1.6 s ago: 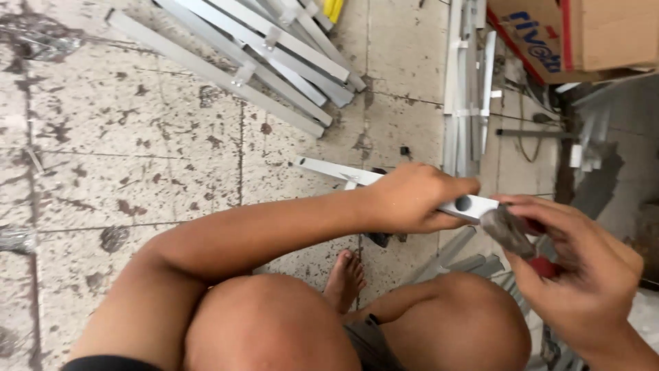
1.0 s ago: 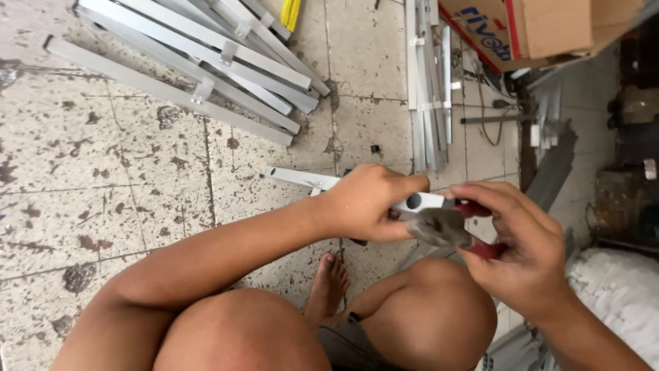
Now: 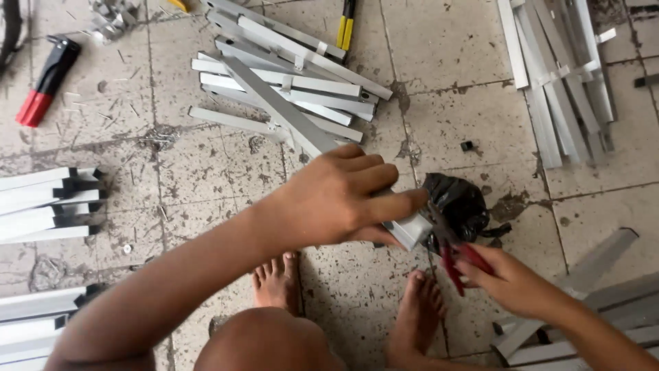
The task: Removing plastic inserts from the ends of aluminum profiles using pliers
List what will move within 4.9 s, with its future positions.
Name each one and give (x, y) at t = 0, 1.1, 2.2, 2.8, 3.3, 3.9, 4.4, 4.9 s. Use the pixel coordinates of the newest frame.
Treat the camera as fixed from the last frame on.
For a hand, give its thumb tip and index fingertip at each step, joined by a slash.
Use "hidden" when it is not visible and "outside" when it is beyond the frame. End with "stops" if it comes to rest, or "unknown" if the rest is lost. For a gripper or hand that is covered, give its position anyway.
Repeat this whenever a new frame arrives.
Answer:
red-handled pliers: (449, 242) outside (503, 315) (491, 291) (486, 293) (462, 299) (455, 308) (456, 304)
square aluminum profile with bracket: (304, 132) (333, 245) (290, 242) (307, 185) (309, 194) (304, 169) (284, 181) (283, 184)
left hand: (404, 243)/(418, 191) (466, 369)/(484, 287) outside/(499, 264) (458, 290)/(453, 214) (445, 301)/(444, 221) (387, 242)/(397, 232) (387, 278)/(393, 242) (386, 281)/(393, 243)
right hand: (461, 265)/(449, 258) outside outside/(477, 353) (493, 337)/(455, 289) (487, 331)/(447, 298) (475, 338)/(442, 315) (476, 344)/(450, 342) (472, 339)/(459, 345)

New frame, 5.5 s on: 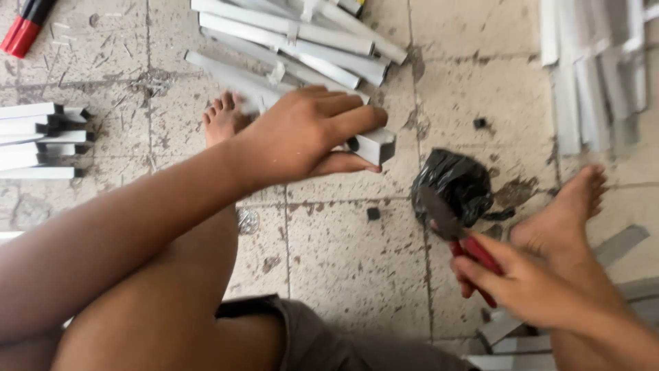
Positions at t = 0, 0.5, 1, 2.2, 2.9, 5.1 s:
red-handled pliers: (455, 237) (353, 202) (340, 210) (544, 184) (566, 83) (455, 188)
square aluminum profile with bracket: (283, 101) (335, 116) (307, 160) (427, 159) (370, 167) (316, 64)
black plastic end cap: (374, 213) hidden hidden (400, 172) (420, 194) outside
left hand: (373, 169)/(374, 118) (353, 137)/(370, 139) (333, 91)/(374, 120) (450, 182)/(449, 173) (450, 204)/(434, 199) (341, 84)/(346, 64)
right hand: (502, 185)/(458, 244) (374, 204)/(367, 192) (352, 220)/(351, 209) (481, 192)/(490, 159) (487, 231)/(508, 140) (460, 206)/(464, 190)

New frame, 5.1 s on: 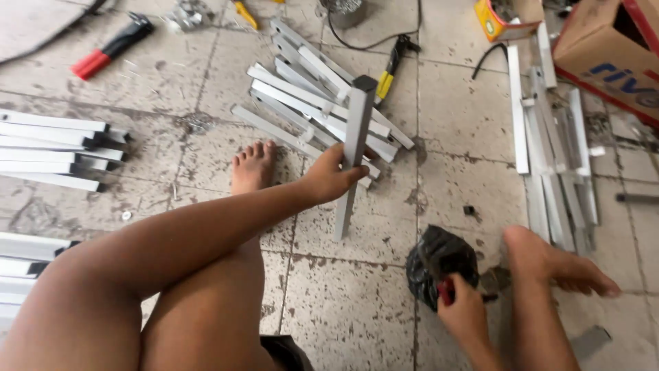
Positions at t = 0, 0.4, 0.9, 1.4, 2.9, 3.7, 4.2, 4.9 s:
red-handled pliers: (441, 280) (410, 290) (405, 295) (460, 280) outside (559, 307) (521, 286) outside
square aluminum profile with bracket: (352, 160) (345, 183) (359, 203) (329, 212) (483, 251) (470, 277) (453, 261) (460, 263)
black plastic end cap: (364, 83) (349, 82) (360, 85) (297, 131) hidden hidden hidden hidden
black plastic end cap: hidden hidden hidden hidden (597, 271) (550, 264) (516, 259) (513, 271)
left hand: (369, 177)/(374, 164) (380, 179)/(368, 175) (377, 196)/(383, 189) (343, 190)/(327, 203) (486, 281)/(498, 260) (482, 298)/(481, 289) (476, 282)/(478, 279) (469, 280)/(466, 273)
right hand: (444, 298)/(448, 284) (419, 306)/(421, 286) (410, 310)/(412, 290) (452, 296)/(466, 283) (582, 294)/(618, 277) (566, 330)/(524, 279) (524, 308)/(526, 259) (627, 305)/outside

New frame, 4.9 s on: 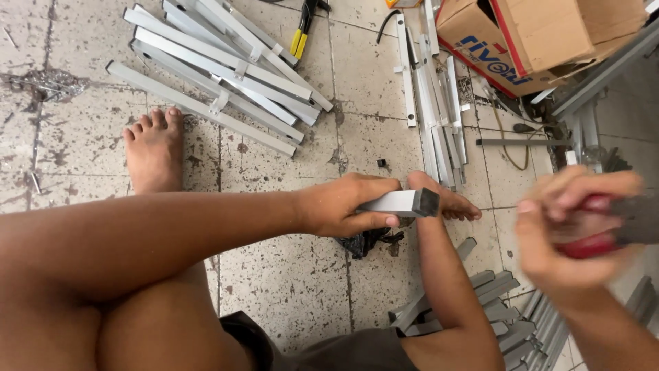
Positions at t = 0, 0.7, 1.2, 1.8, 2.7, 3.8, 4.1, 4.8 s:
red-handled pliers: (616, 225) (466, 202) (404, 211) (368, 217) (352, 225) (372, 199) (482, 193) (463, 213)
square aluminum profile with bracket: (386, 204) (379, 206) (369, 175) (237, 77) (234, 84) stops
square aluminum profile with bracket: (407, 70) (407, 70) (407, 70) (407, 70) (444, 69) (470, 36) (537, 46) (368, 174)
black plastic end cap: (428, 202) (426, 177) (424, 163) hidden hidden hidden hidden hidden
black plastic end cap: hidden hidden hidden hidden hidden hidden (445, 190) (418, 213)
left hand: (395, 218)/(391, 212) (389, 222)/(393, 213) (364, 195)/(372, 175) (257, 120)/(285, 97) (407, 116)/(415, 113) (425, 96)/(436, 84) (468, 29)/(462, 9) (392, 89)/(374, 102)
right hand: (508, 211)/(539, 205) (478, 231)/(481, 208) unknown

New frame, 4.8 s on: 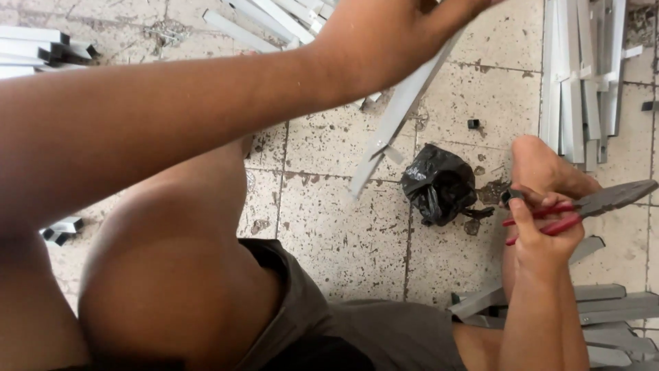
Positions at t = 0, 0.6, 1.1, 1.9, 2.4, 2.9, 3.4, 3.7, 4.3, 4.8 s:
red-handled pliers: (582, 208) (587, 206) (575, 201) (588, 206) outside outside outside (648, 135) (652, 152) (632, 162)
square aluminum profile with bracket: (402, 103) (486, 161) (562, 186) (561, 95) (566, 64) (536, 85) (531, 99) (519, 103) (539, 88) (534, 92)
black plastic end cap: (512, 196) (517, 195) (520, 194) (525, 193) (606, 98) (599, 104) (605, 115) (587, 122) (592, 114) (590, 121)
left hand: outside/(462, 23) outside outside outside (553, 103)/(566, 78) (538, 128)/(560, 96) (542, 138)/(562, 105) (539, 140)/(554, 115) (561, 122)/(553, 123) (560, 123)/(553, 121)
right hand: (518, 204)/(545, 205) (523, 202)/(551, 203) (533, 209)/(561, 197) (525, 207)/(563, 201) (605, 129)/outside (599, 143)/(648, 124) (590, 147)/(652, 118) (571, 152)/(645, 102) (653, 198)/outside (641, 205)/(654, 184)

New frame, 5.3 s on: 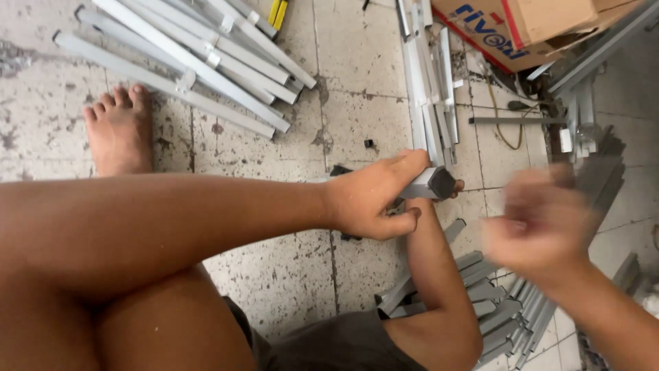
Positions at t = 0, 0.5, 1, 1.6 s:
red-handled pliers: (466, 207) (464, 215) (371, 210) (345, 211)
square aluminum profile with bracket: (407, 185) (402, 206) (287, 138) (226, 171)
left hand: (409, 212)/(422, 182) (407, 212)/(426, 186) (291, 115)/(272, 99) (250, 202)/(263, 183)
right hand: (517, 218)/(508, 212) (487, 232)/(487, 214) (371, 222)/(374, 212) (347, 218)/(356, 206)

